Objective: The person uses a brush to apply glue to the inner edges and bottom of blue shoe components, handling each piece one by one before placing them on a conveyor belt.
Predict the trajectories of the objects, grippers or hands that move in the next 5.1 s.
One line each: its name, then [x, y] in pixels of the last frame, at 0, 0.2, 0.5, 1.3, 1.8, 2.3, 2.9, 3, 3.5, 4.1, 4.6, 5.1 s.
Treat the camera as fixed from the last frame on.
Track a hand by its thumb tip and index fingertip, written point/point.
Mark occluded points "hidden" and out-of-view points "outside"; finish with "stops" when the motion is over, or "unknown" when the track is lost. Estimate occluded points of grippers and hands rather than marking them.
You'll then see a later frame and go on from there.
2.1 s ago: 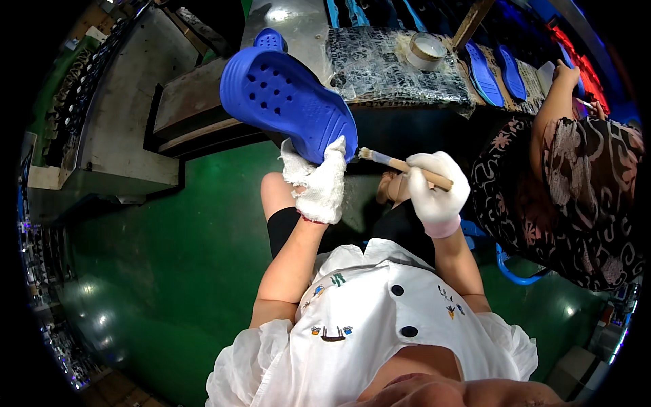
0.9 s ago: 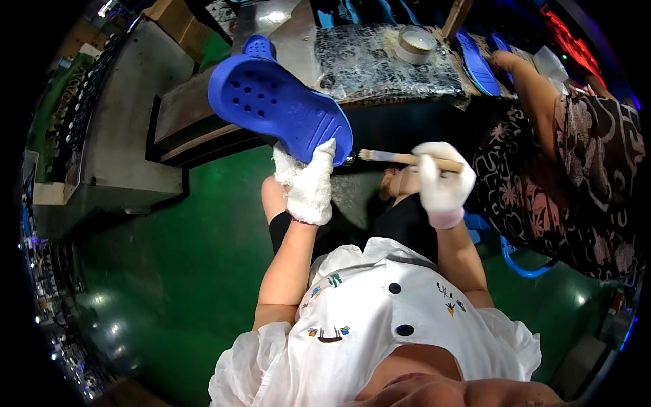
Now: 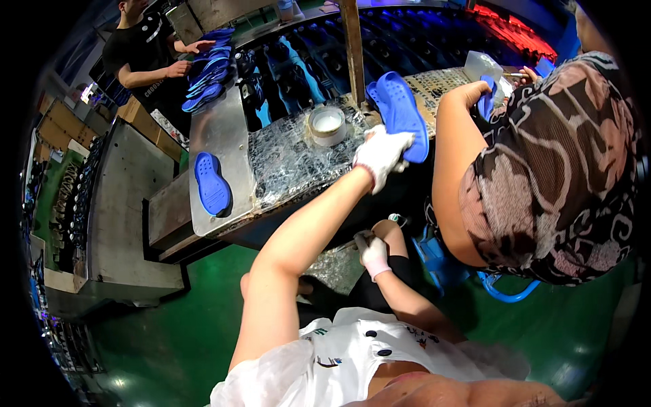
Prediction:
wooden-handled glue brush: [351, 242] [350, 243] [353, 241] [362, 235] [353, 229] [309, 257] [305, 261] [299, 263] [308, 263] [358, 250] [347, 254] [347, 251]
blue shoe sole: [404, 115] [417, 102] stops
blue shoe sole: [213, 184] [213, 184] [213, 184] [189, 220] [193, 236] [197, 259] [202, 260] [203, 261] [201, 263] [388, 141] [382, 108] [382, 108]
left hand: [409, 137]/[405, 146] [413, 122]/[405, 128] [260, 161]/[239, 152] [198, 229]/[207, 233] [225, 232]/[214, 230] [235, 253]/[210, 257] [245, 255]/[218, 255] [246, 255]/[218, 255] [243, 255]/[215, 256] [392, 149]/[387, 161] [248, 147]/[232, 137] [246, 180]/[240, 173]
right hand: [356, 238]/[356, 239] [355, 236]/[354, 237] [357, 233]/[357, 238] [366, 224]/[366, 228] [367, 217]/[366, 221] [318, 255]/[314, 250] [311, 260]/[303, 257] [307, 262]/[300, 259] [316, 257]/[311, 256] [353, 246]/[356, 246] stops

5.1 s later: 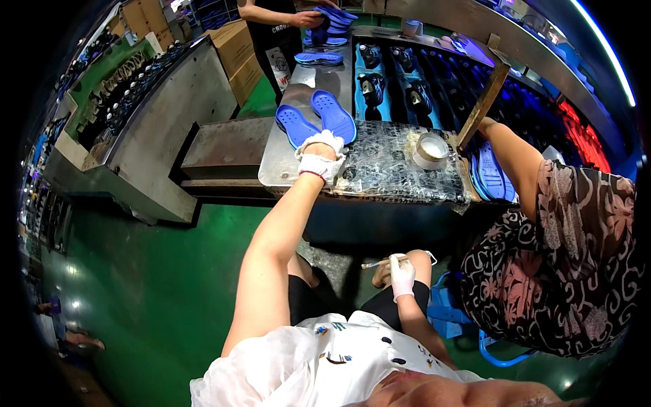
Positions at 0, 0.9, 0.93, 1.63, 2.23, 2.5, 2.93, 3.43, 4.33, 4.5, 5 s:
wooden-handled glue brush: [384, 261] [385, 262] [385, 263] [393, 257] [396, 263] [401, 261] [407, 267] [417, 254] [389, 260] [390, 261] [389, 266]
blue shoe sole: [334, 116] [331, 180] [331, 179] [312, 188] [312, 192] [312, 194] [310, 195] [379, 187] [499, 163] stops
blue shoe sole: [296, 126] [296, 126] [296, 126] [296, 126] [296, 126] [296, 126] [296, 126] [296, 126] [296, 126] [286, 150] [248, 163]
left hand: [340, 156]/[336, 147] [318, 195]/[317, 196] [321, 194]/[321, 196] [355, 217]/[321, 198] [359, 221]/[330, 202] [360, 222]/[330, 202] [358, 224]/[331, 204] [395, 224]/[387, 207] [310, 140]/[287, 129] [279, 152]/[255, 161] [242, 172]/[250, 178]
right hand: [392, 257]/[392, 259] [394, 257]/[393, 260] [394, 257]/[393, 260] [399, 261]/[403, 256] [401, 265]/[404, 262] [406, 262]/[406, 259] [412, 266]/[413, 266] [428, 255]/[425, 254] [401, 256]/[396, 258] [395, 256]/[392, 258] [397, 264]/[398, 262]

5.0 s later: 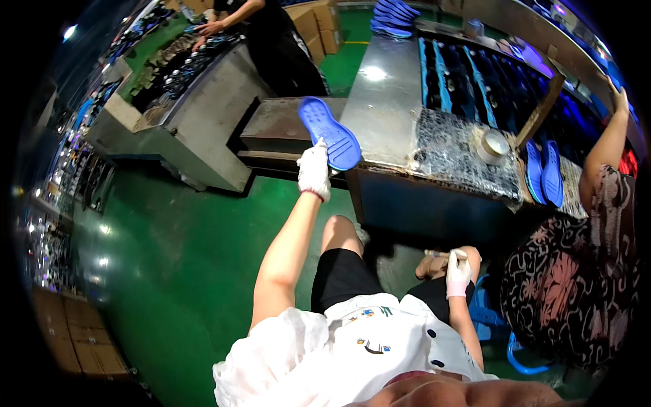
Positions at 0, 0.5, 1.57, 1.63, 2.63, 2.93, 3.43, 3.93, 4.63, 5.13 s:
wooden-handled glue brush: [444, 254] [449, 236] [454, 247] [457, 246] [450, 258] [445, 252] [510, 199] [515, 140] [516, 145] [516, 174]
blue shoe sole: [329, 133] [389, 167] [390, 170] [393, 171] [518, 210] [551, 174] [548, 167] stops
blue shoe sole: hidden hidden hidden hidden hidden hidden [403, 93] [403, 93] [408, 112] [400, 159]
left hand: [322, 141]/[327, 149] [402, 196]/[380, 189] [405, 198]/[378, 180] [405, 198]/[379, 180] [505, 218]/[498, 218] [540, 182]/[530, 189] [368, 219]/[370, 228] [393, 168]/[387, 157] [404, 145]/[401, 141] [386, 172]/[386, 173]
right hand: [451, 253]/[452, 252] [453, 243]/[457, 236] [454, 252]/[458, 245] [455, 251]/[460, 245] [448, 253]/[448, 253] [449, 252]/[447, 253] [517, 211]/[517, 206] [516, 136]/[516, 136] [528, 153]/[531, 147] [531, 180]/[528, 175]

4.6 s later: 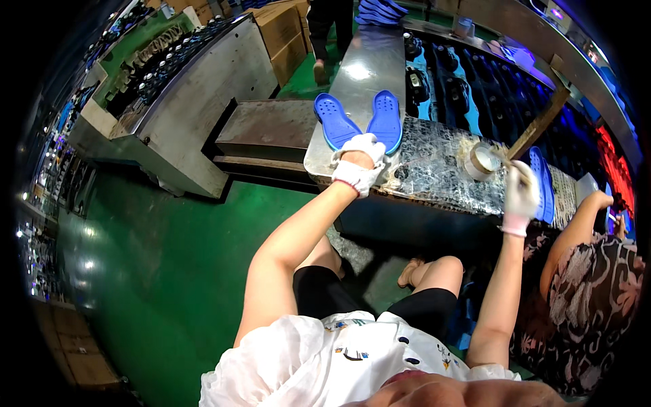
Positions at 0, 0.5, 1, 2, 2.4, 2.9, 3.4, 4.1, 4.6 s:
wooden-handled glue brush: [505, 161] [503, 191] [448, 274] [443, 274] [450, 272] [450, 281] [448, 269] [434, 266] [426, 262]
blue shoe sole: [384, 122] [373, 178] [356, 183] [350, 194] [349, 196] [347, 196] [361, 192] [546, 181] [547, 183]
left hand: [380, 158]/[376, 153] [358, 192]/[358, 191] [391, 221]/[358, 203] [395, 230]/[361, 206] [397, 229]/[366, 204] [396, 229]/[363, 202] [404, 229]/[372, 203] [547, 208]/[543, 207] [375, 119]/[354, 105]
right hand: [518, 170]/[522, 164] [519, 198]/[516, 192] [454, 277]/[459, 269] [450, 273]/[453, 273] [459, 273]/[459, 268] [451, 280]/[455, 281] [461, 273]/[462, 269] [436, 264]/[433, 263] [438, 261]/[433, 261]

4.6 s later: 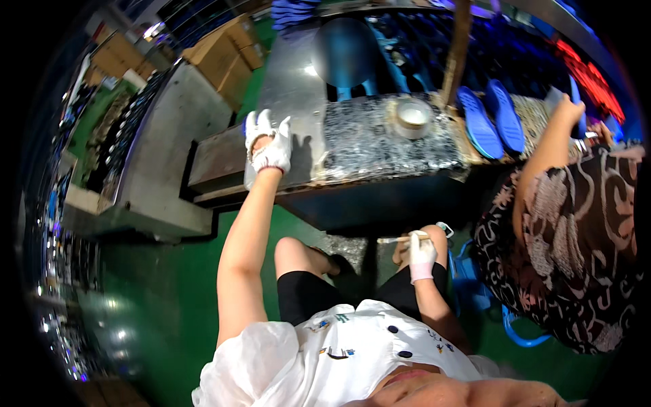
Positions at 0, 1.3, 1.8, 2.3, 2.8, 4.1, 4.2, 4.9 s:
wooden-handled glue brush: [401, 239] [368, 255] [371, 271] [376, 247] [380, 256] [389, 255] [379, 257] [409, 245]
blue shoe sole: [250, 137] [257, 206] [252, 214] [256, 210] [262, 213] [269, 214] [270, 213] [479, 172]
left hand: [292, 123]/[270, 117] [301, 219]/[273, 220] [302, 223]/[266, 217] [306, 221]/[272, 214] [308, 222]/[273, 210] [314, 223]/[276, 211] [316, 223]/[279, 212] [473, 180]/[463, 183]
right hand: [413, 234]/[409, 235] [376, 259]/[374, 256] [379, 268]/[376, 269] [384, 249]/[382, 245] [388, 256]/[387, 255] [398, 256]/[393, 251] [392, 257]/[387, 253] [401, 243]/[402, 241]

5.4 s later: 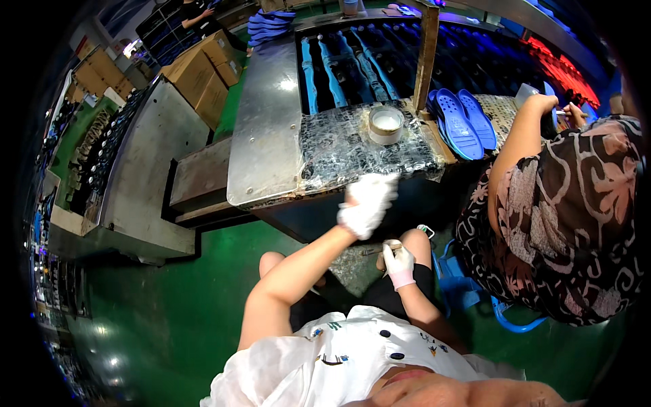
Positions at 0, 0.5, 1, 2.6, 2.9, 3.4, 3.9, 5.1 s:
wooden-handled glue brush: [390, 247] [413, 125] [401, 104] [404, 120] [414, 121] [429, 122] [415, 120] [427, 114]
left hand: [390, 177]/[392, 186] [278, 170]/[275, 181] [279, 172]/[275, 184] [413, 355]/[432, 351] [408, 366]/[422, 359] [410, 356]/[410, 343] [353, 291]/[351, 291] [352, 284]/[354, 279]
right hand: [387, 245]/[387, 243] [426, 133]/[428, 125] [405, 104]/[406, 100] [432, 124]/[422, 123] [438, 128]/[427, 126] [451, 131]/[444, 130] [429, 124]/[422, 120] [447, 121]/[436, 117]

